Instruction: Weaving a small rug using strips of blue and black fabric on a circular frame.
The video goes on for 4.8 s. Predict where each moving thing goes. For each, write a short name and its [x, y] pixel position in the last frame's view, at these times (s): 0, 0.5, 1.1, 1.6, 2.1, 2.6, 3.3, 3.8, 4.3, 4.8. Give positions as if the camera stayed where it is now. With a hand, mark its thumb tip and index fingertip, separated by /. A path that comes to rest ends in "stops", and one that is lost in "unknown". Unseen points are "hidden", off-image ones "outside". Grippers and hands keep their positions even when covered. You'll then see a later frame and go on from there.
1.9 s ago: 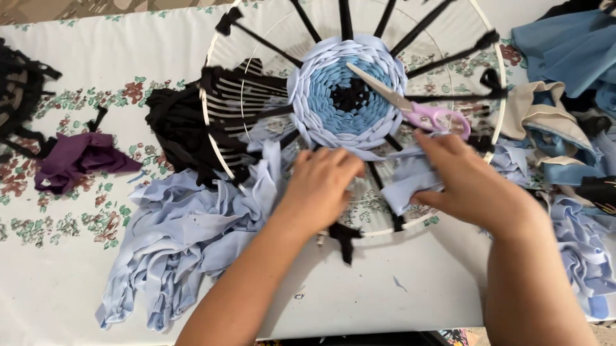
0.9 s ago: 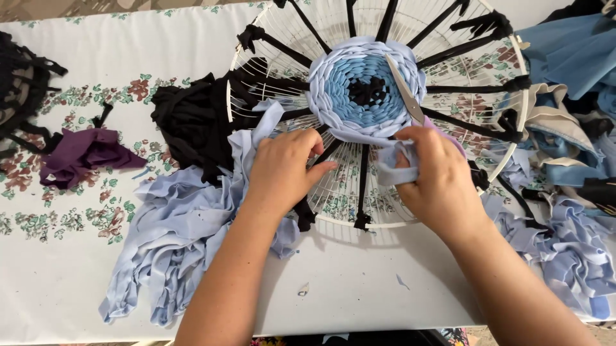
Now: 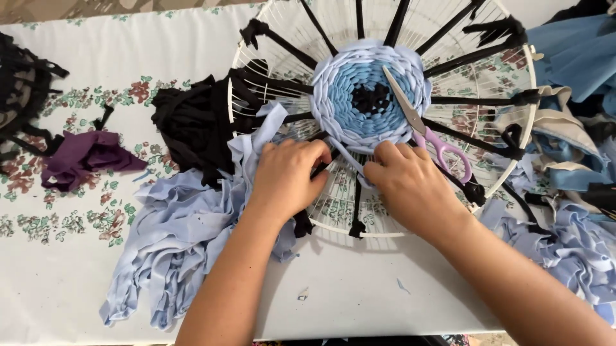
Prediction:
round white wire frame with woven rug: [371, 98] [368, 95] [368, 97] [368, 97] [366, 96] [378, 93] [370, 86] [372, 85] [382, 95] [383, 96]
scissors with purple handles: [424, 131] [424, 131] [423, 122] [416, 128] [432, 146] [375, 258] [390, 253] stops
long light blue weaving strip: [364, 171] [373, 177] [352, 164] [351, 163] [348, 160] [340, 163] [356, 165] [408, 153] [385, 163] [385, 166]
loose light blue fabric strip: [264, 133] [264, 133] [264, 133] [264, 133] [264, 133] [264, 133] [264, 133] [264, 133] [269, 101] [245, 143]
left hand: [326, 176]/[323, 162] [385, 206]/[383, 130] [351, 185]/[338, 173] [351, 199]/[362, 182] [354, 192]/[358, 171] [347, 174]/[352, 158] [352, 180]/[351, 175] [317, 170]/[330, 165] [256, 109]/[249, 95] [248, 158]/[235, 111]
right hand: [384, 186]/[371, 176] [383, 206]/[377, 149] [437, 139]/[433, 116] [402, 145]/[418, 109] [439, 143]/[455, 126] [390, 265]/[353, 248] [370, 190]/[368, 156] [406, 157]/[412, 143] [384, 175]/[384, 162] [385, 175]/[383, 162]

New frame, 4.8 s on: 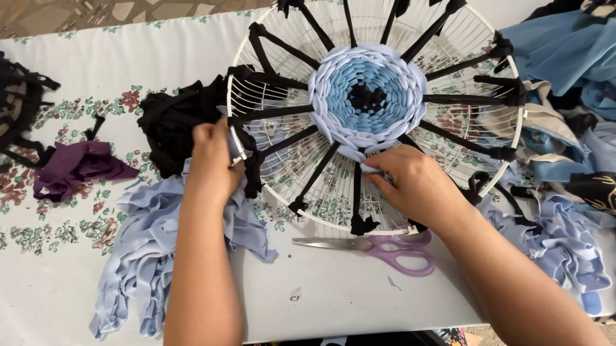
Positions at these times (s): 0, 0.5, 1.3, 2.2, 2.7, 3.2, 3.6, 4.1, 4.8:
round white wire frame with woven rug: [367, 98] [366, 95] [342, 107] [336, 105] [338, 105] [345, 104] [340, 107] [346, 108] [354, 108]
long light blue weaving strip: [371, 166] [346, 160] [338, 171] [356, 194] [404, 159] [371, 180] [376, 174] [374, 186] [364, 184]
loose light blue fabric strip: [232, 149] [189, 180] stops
left hand: [239, 164]/[224, 118] [310, 173]/[312, 124] [347, 217]/[344, 195] [368, 212]/[357, 189] [358, 222]/[344, 217] [321, 190]/[307, 196] [389, 241]/[372, 202] [344, 226]/[370, 181] [285, 183]/[305, 161]
right hand: [371, 175]/[369, 162] [359, 195]/[352, 185] [350, 204]/[353, 182] [378, 203]/[361, 177] [429, 147]/[422, 136] [387, 193]/[371, 175] [398, 192]/[376, 173] [388, 182]/[384, 170] [368, 191]/[365, 178]

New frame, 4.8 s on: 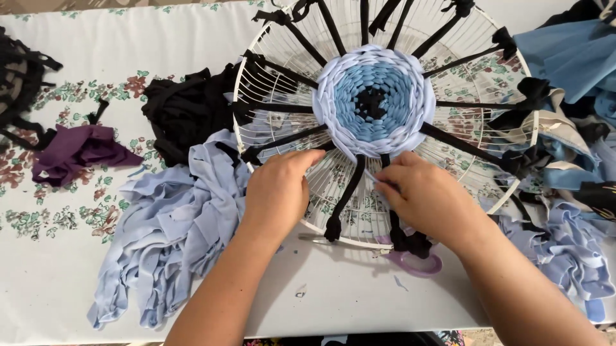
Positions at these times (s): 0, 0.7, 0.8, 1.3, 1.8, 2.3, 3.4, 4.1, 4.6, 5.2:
round white wire frame with woven rug: [372, 102] [374, 104] [371, 95] [342, 103] [342, 100] [336, 101] [337, 102] [343, 105] [348, 103] [355, 95]
long light blue weaving strip: [377, 180] [367, 175] [356, 169] [332, 177] [335, 179] [369, 182] [396, 176] [373, 173] [371, 190] [386, 168]
left hand: [298, 175]/[320, 154] [382, 225]/[389, 208] [376, 210]/[376, 194] [325, 182]/[310, 181] [323, 197]/[326, 177] [332, 205]/[365, 179] [360, 219]/[361, 192] [327, 182]/[317, 159] [378, 209]/[339, 197] [300, 183]/[322, 173]
right hand: [382, 187]/[379, 174] [385, 194]/[372, 175] [382, 198]/[356, 163] [424, 159]/[404, 151] [399, 162]/[396, 147] [401, 175]/[389, 161] [385, 188]/[387, 158] [392, 190]/[378, 170] [397, 191]/[384, 171] [394, 184]/[386, 159]

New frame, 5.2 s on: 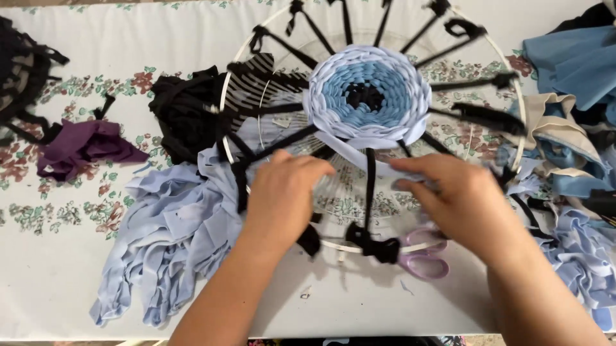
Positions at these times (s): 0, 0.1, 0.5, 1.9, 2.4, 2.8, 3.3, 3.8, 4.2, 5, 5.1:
round white wire frame with woven rug: [365, 97] [368, 100] [370, 105] [376, 112] [388, 106] [377, 121] [375, 121] [363, 114] [364, 112] [361, 113] [359, 115]
long light blue weaving strip: [395, 171] [415, 168] [378, 169] [379, 210] [451, 161] [363, 187] [366, 190] [367, 184] [368, 181] [389, 179] [394, 194]
left hand: [306, 185]/[329, 175] [286, 170]/[307, 160] [328, 203]/[350, 181] [366, 221]/[375, 216] [339, 194]/[348, 186] [281, 160]/[291, 152] [349, 168]/[333, 135] [364, 195]/[346, 165] [373, 203]/[353, 157] [362, 218]/[351, 156] [360, 214]/[348, 156]
right hand: [402, 188]/[394, 162] [410, 178]/[404, 162] [404, 185]/[385, 172] [402, 213]/[379, 199] [458, 163]/[450, 152] [379, 219]/[360, 205] [382, 221]/[374, 215] [435, 187]/[416, 180] [392, 208]/[394, 193] [429, 174]/[419, 161] [426, 195]/[420, 175]

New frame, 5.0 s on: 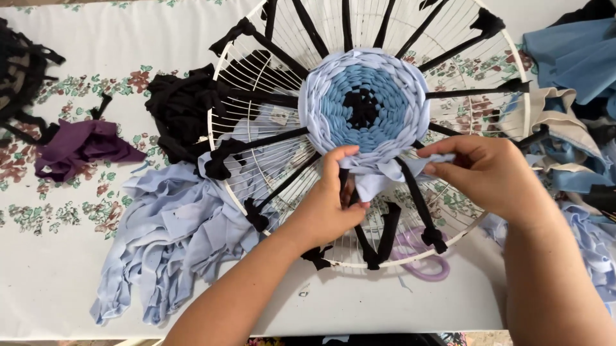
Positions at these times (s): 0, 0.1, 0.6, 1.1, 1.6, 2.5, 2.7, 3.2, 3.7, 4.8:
round white wire frame with woven rug: [362, 108] [359, 110] [360, 108] [362, 108] [359, 108] [344, 112] [348, 106] [350, 111] [349, 113] [357, 114]
long light blue weaving strip: [390, 174] [395, 189] [415, 168] [409, 172] [491, 137] [377, 187] [381, 179] [376, 227] [388, 218] [384, 186]
left hand: [363, 213]/[352, 151] [362, 209]/[349, 151] [356, 192]/[348, 146] [363, 202]/[350, 134] [364, 197]/[350, 136] [308, 169]/[321, 143] [323, 187]/[330, 169] [368, 227]/[367, 198] [372, 231]/[365, 199] [395, 241]/[390, 216]
right hand: [431, 168]/[420, 155] [428, 189]/[421, 169] [439, 153]/[445, 130] [383, 217]/[397, 195] [517, 127]/[510, 130] [368, 205]/[365, 176] [382, 183]/[385, 177] [378, 237]/[369, 215] [394, 218]/[396, 204] [400, 199]/[395, 185]

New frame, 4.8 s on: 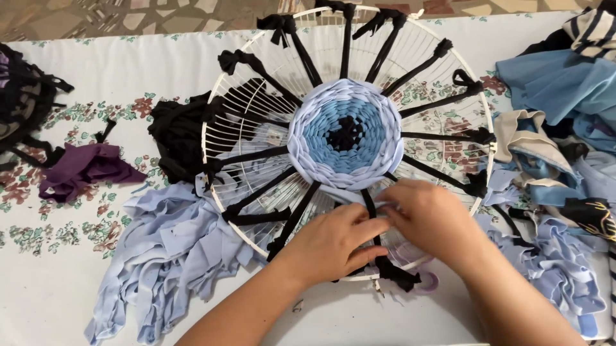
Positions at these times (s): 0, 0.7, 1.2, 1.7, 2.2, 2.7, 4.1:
round white wire frame with woven rug: [344, 134] [348, 133] [351, 134] [352, 134] [353, 137] [352, 131] [359, 133]
long light blue weaving strip: [371, 200] [397, 205] [366, 212] [353, 209] [344, 198] [378, 196] [398, 195]
left hand: [382, 251]/[377, 228] [297, 221]/[302, 216] [362, 230]/[354, 175] [349, 228]/[359, 193] [355, 233]/[354, 197] [298, 217]/[314, 201] [331, 232]/[373, 218]
right hand: [387, 212]/[382, 199] [404, 186]/[393, 178] [372, 221]/[358, 197] [368, 217]/[360, 198] [361, 227]/[357, 212] [390, 195]/[383, 182] [400, 198]/[393, 182]

